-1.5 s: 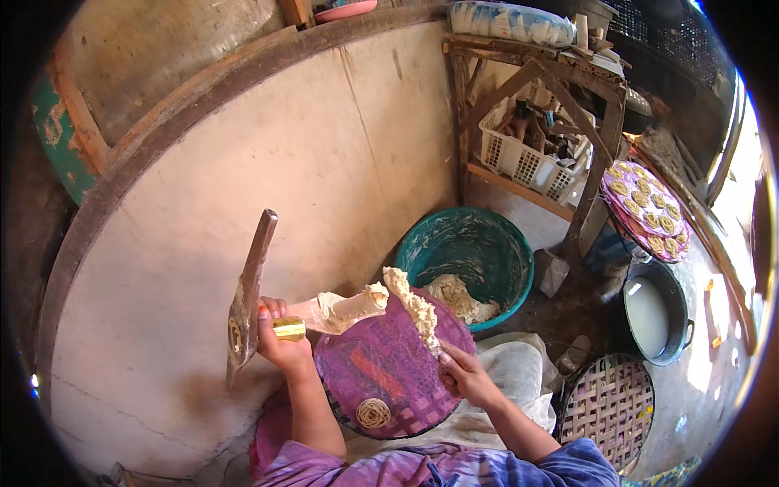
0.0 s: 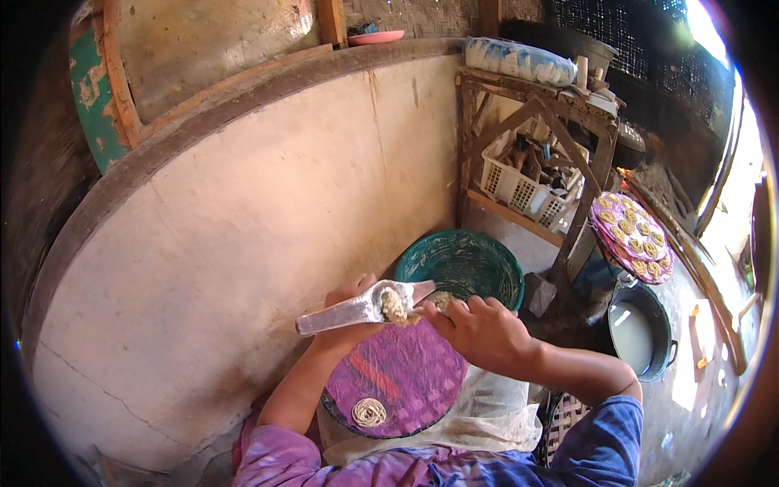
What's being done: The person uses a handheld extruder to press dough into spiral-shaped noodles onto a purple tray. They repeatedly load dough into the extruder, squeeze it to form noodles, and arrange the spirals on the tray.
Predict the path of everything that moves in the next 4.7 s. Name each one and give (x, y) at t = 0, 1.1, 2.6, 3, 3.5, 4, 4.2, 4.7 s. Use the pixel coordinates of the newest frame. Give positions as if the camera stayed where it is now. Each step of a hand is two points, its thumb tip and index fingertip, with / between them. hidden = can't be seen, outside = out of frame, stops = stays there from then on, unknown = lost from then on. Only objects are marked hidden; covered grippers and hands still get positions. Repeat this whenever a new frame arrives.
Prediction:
dark wooden extruder body with brass barrel: (380, 303) (345, 276) (335, 332) (385, 380) (400, 399) (407, 384) (406, 395) (416, 397)
light wooden T-shaped plunger: hidden hidden (463, 334) (416, 362) (428, 366) (418, 366) (416, 375) (424, 379)
narrow dough spatula: (411, 313) (392, 309) (497, 322) stops
left hand: (390, 303)/(377, 295) (349, 276)/(338, 274) (364, 336)/(356, 324) (409, 395)/(409, 374) (325, 323)/(364, 307) (331, 315)/(351, 323) (319, 320)/(342, 329) (330, 322)/(349, 333)
right hand: (463, 324)/(437, 303) (430, 344)/(421, 325) (486, 334)/(448, 347) (434, 399)/(429, 336) (489, 369)/(454, 411) (455, 369)/(454, 395) (454, 378)/(448, 398) (465, 382)/(465, 404)

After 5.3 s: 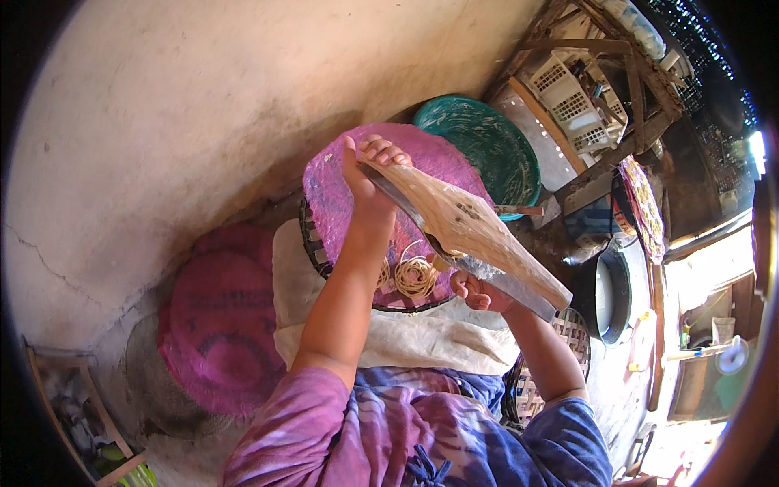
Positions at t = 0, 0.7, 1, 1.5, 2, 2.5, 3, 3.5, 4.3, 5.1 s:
dark wooden extruder body with brass barrel: (453, 256) (303, 335) (326, 341) (358, 333) (386, 344) (385, 337) (385, 332) (478, 232) (479, 241) (475, 232)
light wooden T-shaped plunger: (467, 226) (327, 368) (342, 372) (370, 368) (398, 379) (395, 373) (396, 369) (501, 210) (495, 218) (482, 205)
left hand: (342, 133)/(356, 150) (105, 221)/(208, 373) (170, 222)/(262, 362) (178, 201)/(280, 361) (190, 217)/(310, 389) (200, 201)/(305, 374) (194, 175)/(297, 348) (377, 94)/(422, 111) (388, 109)/(420, 126) (376, 120)/(388, 143)
right hand: (492, 238)/(447, 254) (434, 244)/(426, 233) (433, 252)/(428, 242) (446, 272)/(436, 258) (434, 257)/(409, 247) (435, 260)/(422, 252) (444, 260)/(426, 248) (540, 232)/(505, 265) (539, 241)/(518, 277) (501, 241)/(472, 248)

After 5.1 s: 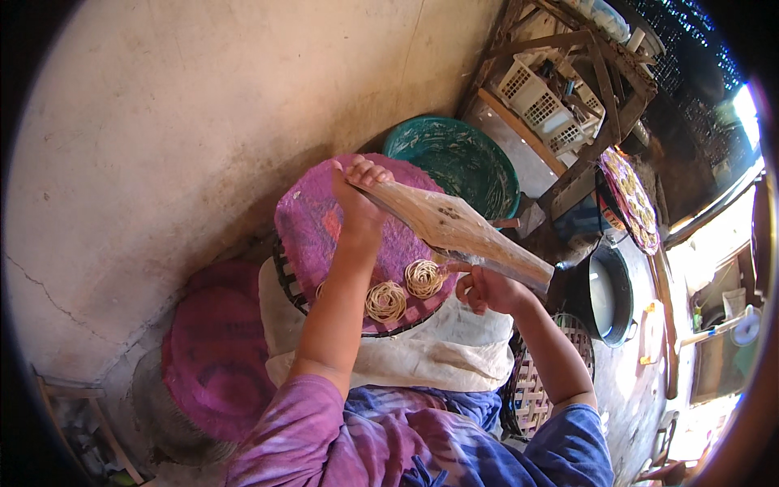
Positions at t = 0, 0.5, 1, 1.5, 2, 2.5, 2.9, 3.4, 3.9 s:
dark wooden extruder body with brass barrel: (443, 252) (460, 232) (466, 225) (467, 243) (459, 228) (315, 300) (263, 354) (271, 347) (277, 342)
light wooden T-shaped plunger: (448, 224) (467, 207) (470, 198) (474, 218) (459, 200) (341, 346) (294, 385) (281, 371) (355, 362)
left hand: (336, 154)/(348, 175) (358, 124)/(383, 142) (366, 125)/(385, 140) (377, 136)/(389, 157) (348, 137)/(363, 157) (130, 203)/(199, 308) (142, 302)/(200, 368) (104, 290)/(160, 331) (382, 363)/(391, 340)
right hand: (473, 257)/(446, 267) (513, 219)/(493, 252) (509, 206)/(502, 249) (532, 209)/(494, 250) (479, 228)/(453, 237) (442, 214)/(442, 198) (460, 261)/(451, 263) (332, 368)/(317, 349) (404, 330)/(387, 294)

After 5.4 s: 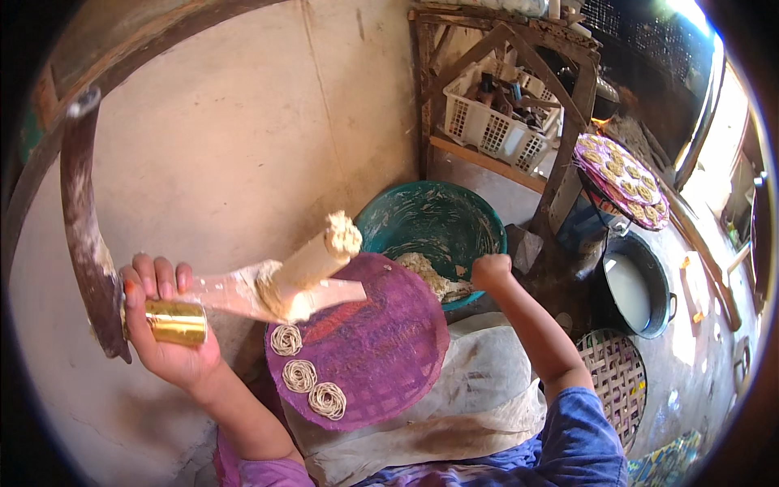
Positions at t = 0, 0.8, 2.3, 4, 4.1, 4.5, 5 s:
dark wooden extruder body with brass barrel: (110, 298) (363, 398) (147, 323) (299, 325) (296, 324) (274, 287) (281, 280)
light wooden T-shaped plunger: (278, 291) (433, 425) (222, 332) (204, 371) (201, 372) (206, 363) (220, 355)
narrow dough spatula: (460, 287) (466, 271) hidden (328, 358) (327, 357) (341, 313) (332, 249)
left hand: (135, 288)/(147, 297) (401, 405)/(397, 397) (168, 295)/(149, 278) (308, 324)/(286, 309) (309, 323)/(289, 308) (302, 290)/(288, 272) (298, 283)/(288, 264)
right hand: (469, 273)/(476, 270) (477, 269)/(477, 265) (425, 271)/(423, 269) (391, 345)/(352, 327) (387, 346)/(349, 328) (433, 307)/(395, 283) (434, 277)/(423, 242)

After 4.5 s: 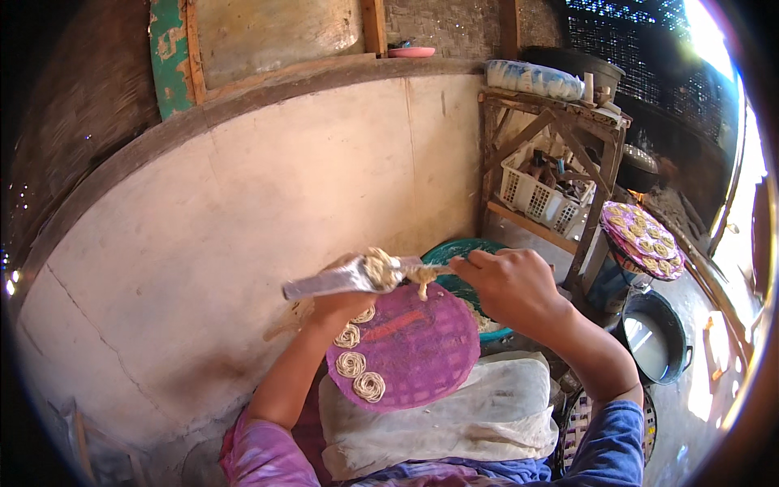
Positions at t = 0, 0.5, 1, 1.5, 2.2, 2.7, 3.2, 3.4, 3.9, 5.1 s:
dark wooden extruder body with brass barrel: (368, 274) (374, 270) (387, 266) (321, 253) (386, 347) (416, 399) (480, 384) hidden hidden hidden
light wooden T-shaped plunger: (292, 319) (308, 314) (308, 305) (341, 277) (500, 318) (449, 377) (531, 362) hidden hidden hidden
narrow dough spatula: (428, 272) (431, 232) (430, 272) (486, 320) (492, 325) stops
round purple-lined tray: (403, 345) (403, 345) (403, 345) (403, 345) (403, 345) (403, 345) (403, 345) (398, 354) (390, 352) (376, 354)
left hand: (388, 279)/(381, 265) (386, 274)/(382, 260) (391, 266)/(384, 258) (340, 247)/(330, 236) (402, 357)/(395, 336) (442, 420)/(453, 399) (300, 344)/(294, 338) (314, 369)/(336, 363) (336, 372)/(348, 362) (336, 376)/(355, 368)
right hand: (479, 286)/(459, 267) (481, 266)/(478, 244) (463, 315)/(454, 294) (502, 319)/(498, 318) (514, 321)/(488, 311) (448, 422)/(457, 352) (549, 419)/(471, 418) unknown

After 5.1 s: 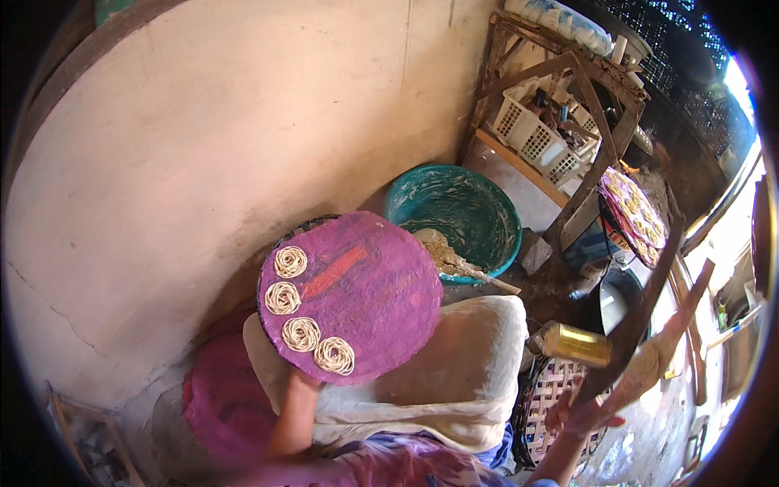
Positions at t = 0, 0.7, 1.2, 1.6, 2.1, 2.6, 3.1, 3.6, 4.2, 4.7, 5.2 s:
dark wooden extruder body with brass barrel: hidden hidden hidden hidden hidden hidden hidden hidden (390, 350) (352, 312) (336, 316)
light wooden T-shaped plunger: hidden hidden hidden hidden hidden hidden hidden hidden (419, 300) (371, 284) (355, 290)
round purple-lined tray: (349, 297) (338, 300) (334, 300) (328, 299) (328, 299) (331, 297) (332, 297) (330, 300) (308, 312) stops
left hand: (305, 321)/(325, 310) (293, 345)/(310, 337) (294, 351)/(311, 343) (250, 354)/(250, 349) (253, 321)/(248, 323) (259, 320)/(253, 325) (254, 314)/(248, 320) (244, 313)/(237, 309) (272, 224)/(360, 185) (257, 249)/(276, 241) (238, 244)/(255, 242)

